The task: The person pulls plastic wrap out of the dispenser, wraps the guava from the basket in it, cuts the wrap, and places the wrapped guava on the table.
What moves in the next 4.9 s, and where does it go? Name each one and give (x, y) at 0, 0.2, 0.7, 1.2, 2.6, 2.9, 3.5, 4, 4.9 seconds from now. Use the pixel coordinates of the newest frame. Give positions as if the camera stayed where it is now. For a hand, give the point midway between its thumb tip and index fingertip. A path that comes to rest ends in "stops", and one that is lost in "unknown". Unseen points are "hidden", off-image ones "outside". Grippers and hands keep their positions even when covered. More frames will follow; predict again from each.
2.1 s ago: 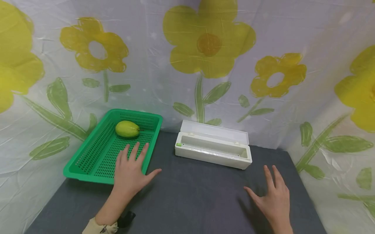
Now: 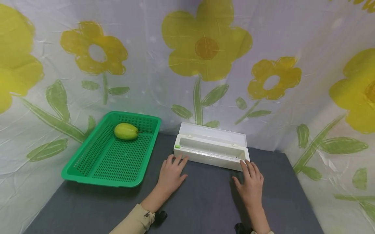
left hand: (185, 165) (186, 163) (185, 159) (186, 157) (186, 152) (184, 153) (184, 158) (182, 158) (177, 158)
right hand: (234, 169) (232, 168) (229, 166) (228, 165) (224, 164) (224, 162) (223, 163) (224, 163) (231, 161)

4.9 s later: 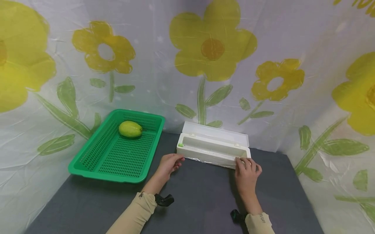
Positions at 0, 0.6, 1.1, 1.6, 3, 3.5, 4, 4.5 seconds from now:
clear plastic wrap: (212, 159) (215, 157) (216, 157) (215, 155) (218, 142) (218, 139) (220, 134) (221, 132)
left hand: (180, 157) (184, 152) (184, 152) (185, 151) (187, 131) (188, 124) (189, 119) (190, 114)
right hand: (233, 160) (242, 165) (246, 166) (246, 164) (250, 141) (254, 134) (257, 130) (261, 124)

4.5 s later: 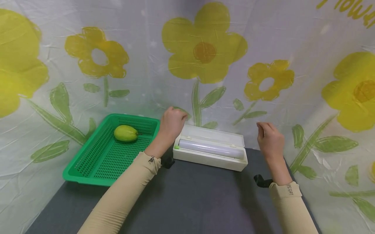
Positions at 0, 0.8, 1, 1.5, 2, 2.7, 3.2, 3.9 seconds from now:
clear plastic wrap: (216, 133) (218, 129) (218, 128) (220, 127) (220, 126) (221, 125) (220, 125) (220, 130)
left hand: (185, 116) (185, 110) (185, 108) (187, 104) (187, 102) (188, 100) (188, 97) (187, 104)
right hand: (255, 124) (259, 117) (261, 115) (264, 113) (266, 111) (267, 109) (268, 108) (269, 117)

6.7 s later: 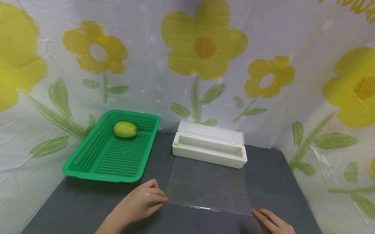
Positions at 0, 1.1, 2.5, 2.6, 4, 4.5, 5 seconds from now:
left hand: (163, 203) (164, 210) (159, 190) (156, 184) (135, 147) (131, 141) (131, 135)
right hand: (250, 213) (235, 225) (232, 222) stops

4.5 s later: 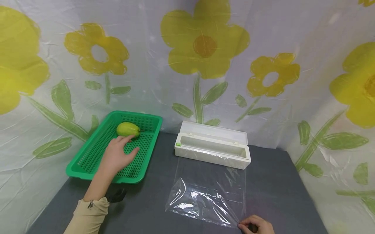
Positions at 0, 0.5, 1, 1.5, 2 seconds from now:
left hand: (134, 142) (134, 136) (134, 131) (135, 129) (135, 126)

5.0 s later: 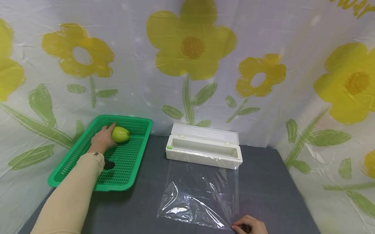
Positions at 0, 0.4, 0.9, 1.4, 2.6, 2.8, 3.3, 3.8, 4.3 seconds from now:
left hand: (114, 134) (114, 134) (113, 136) (113, 133) (113, 133) (113, 134) (112, 136) (116, 138) (117, 141)

